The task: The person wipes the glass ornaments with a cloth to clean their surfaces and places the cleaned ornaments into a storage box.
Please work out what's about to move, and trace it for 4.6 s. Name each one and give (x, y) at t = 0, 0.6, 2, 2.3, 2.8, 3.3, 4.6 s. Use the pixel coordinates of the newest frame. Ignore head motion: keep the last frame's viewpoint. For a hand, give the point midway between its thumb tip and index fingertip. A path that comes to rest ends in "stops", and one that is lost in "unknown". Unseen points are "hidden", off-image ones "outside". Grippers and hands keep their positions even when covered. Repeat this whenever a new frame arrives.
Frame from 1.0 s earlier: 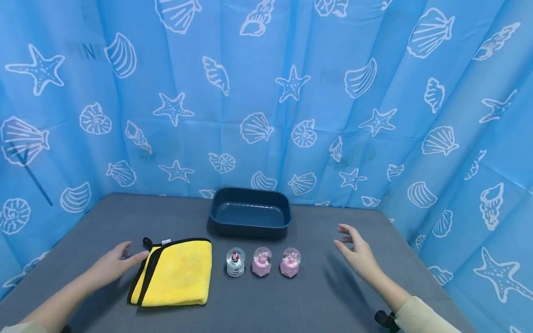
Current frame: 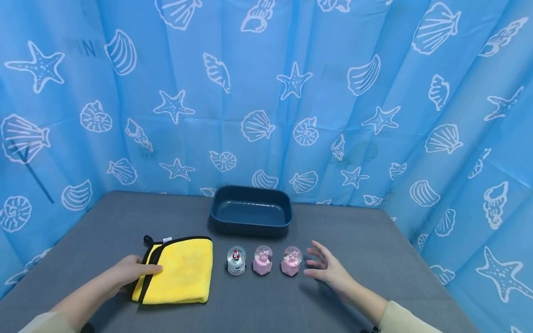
yellow cloth with black trim: (175, 271) (176, 271) (176, 266) (177, 259) (174, 251) (178, 246) (197, 236)
snow globe with pink base: (291, 261) (291, 261) (292, 262) (293, 260) (302, 250) (304, 242) (287, 233)
left hand: (157, 268) (157, 266) (172, 258) (172, 251) (168, 243) (172, 238) (191, 226)
right hand: (313, 255) (303, 256) (293, 264) (297, 264) (303, 254) (305, 243) (287, 234)

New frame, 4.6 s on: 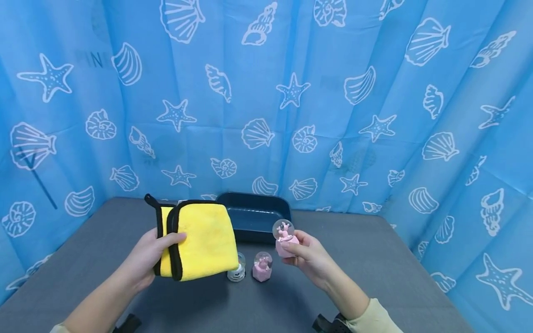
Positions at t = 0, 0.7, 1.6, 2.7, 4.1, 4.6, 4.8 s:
yellow cloth with black trim: (197, 240) (213, 239) (238, 240) (228, 244) (223, 260) (227, 257) (234, 258)
snow globe with pink base: (286, 238) (265, 245) (259, 250) (246, 249) (246, 247) (250, 247) (255, 245)
left hand: (192, 230) (208, 229) (236, 228) (237, 228) (242, 238) (243, 230) (245, 232)
right hand: (286, 238) (267, 242) (256, 248) (249, 244) (251, 246) (256, 247) (258, 245)

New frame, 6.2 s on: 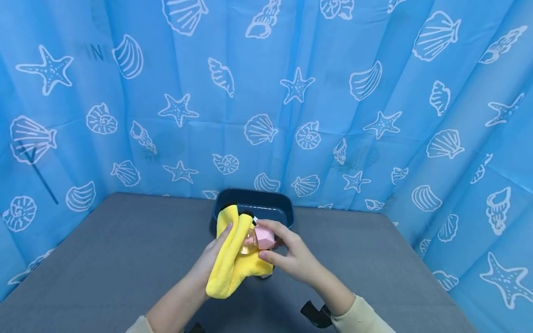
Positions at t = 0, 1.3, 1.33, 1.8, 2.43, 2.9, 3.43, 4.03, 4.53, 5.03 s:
yellow cloth with black trim: (232, 253) (235, 255) (236, 255) (230, 253) (240, 249) (224, 247) (225, 242) (242, 256) (243, 252) (244, 248)
snow globe with pink base: (257, 239) (255, 238) (256, 238) (253, 239) (258, 237) (254, 239) (268, 234) (259, 237) stops
left hand: (247, 228) (252, 231) (252, 231) (254, 230) (243, 226) (238, 226) (234, 221) (254, 232) unknown

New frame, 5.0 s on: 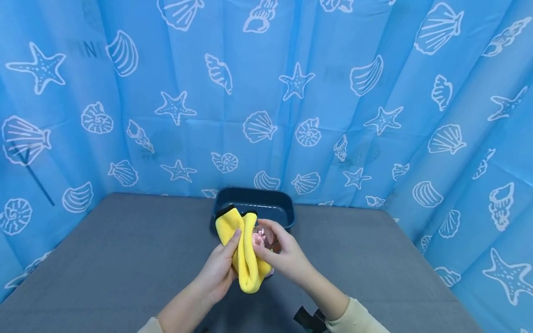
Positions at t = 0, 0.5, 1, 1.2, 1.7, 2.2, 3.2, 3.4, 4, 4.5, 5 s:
yellow cloth with black trim: (244, 249) (240, 246) (239, 244) (240, 247) (239, 249) (235, 242) stops
left hand: (247, 230) (243, 229) (243, 226) (247, 228) (250, 232) (236, 221) (246, 228) (243, 227) (239, 222) (245, 231) (243, 231)

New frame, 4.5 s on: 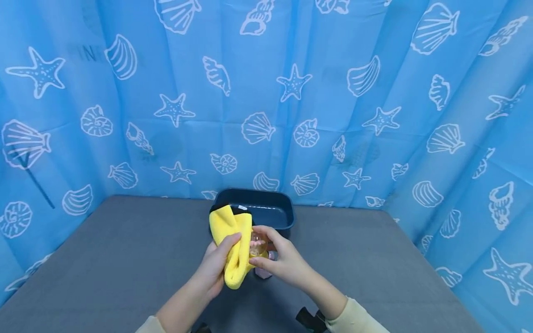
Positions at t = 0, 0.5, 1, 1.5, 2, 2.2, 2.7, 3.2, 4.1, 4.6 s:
left hand: (244, 233) (242, 233) (234, 228) (248, 229) (247, 233) (246, 234) (236, 224) (247, 232) (237, 231) (245, 230)
right hand: (256, 243) (255, 243) (259, 243) (261, 243) (259, 238) (260, 239) (266, 236) (260, 243) (256, 244) (267, 232)

